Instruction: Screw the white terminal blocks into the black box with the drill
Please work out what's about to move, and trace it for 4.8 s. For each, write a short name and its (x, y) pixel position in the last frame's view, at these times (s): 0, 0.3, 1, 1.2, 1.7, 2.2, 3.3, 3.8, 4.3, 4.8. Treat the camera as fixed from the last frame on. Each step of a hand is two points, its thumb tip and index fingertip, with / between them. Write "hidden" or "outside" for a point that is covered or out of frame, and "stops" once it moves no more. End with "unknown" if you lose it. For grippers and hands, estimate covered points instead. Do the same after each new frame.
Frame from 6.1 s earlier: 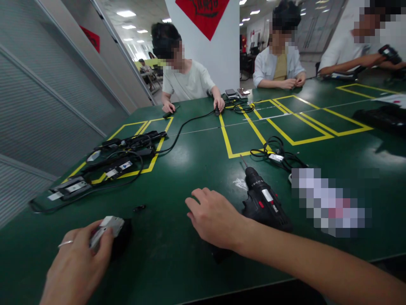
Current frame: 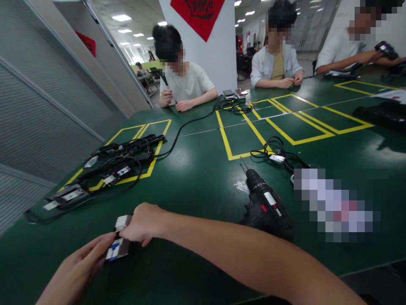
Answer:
black box with white terminal blocks: (119, 238) (149, 221) (215, 183) (215, 185) (215, 185) (215, 185) (215, 185) (215, 184) (219, 181) (219, 182)
black and red cordless drill: (264, 206) (264, 206) (264, 206) (264, 206) (268, 209) (276, 221) (132, 294) (136, 302) (139, 300) (152, 287)

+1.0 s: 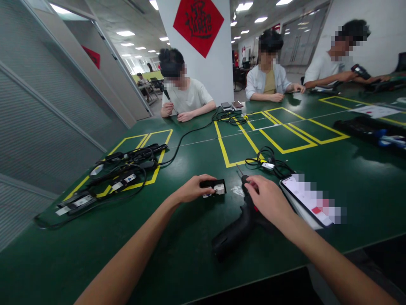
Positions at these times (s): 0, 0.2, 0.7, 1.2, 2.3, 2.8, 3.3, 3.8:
black and red cordless drill: (249, 212) (249, 212) (257, 207) (262, 215) (155, 269) (158, 275) (160, 274) (168, 266)
left hand: (214, 191)/(219, 180) (212, 186)/(214, 173) (262, 245)/(248, 210) (260, 242)/(251, 205) (174, 297)/(186, 260) (173, 292)/(190, 264) (177, 288)/(192, 267) (187, 279)/(196, 265)
right hand: (248, 185)/(245, 182) (274, 197)/(268, 193) (298, 235)/(294, 225) (302, 234)/(297, 225) (242, 185)/(240, 179) (221, 181)/(218, 180) (225, 177)/(221, 178) (226, 176)/(221, 177)

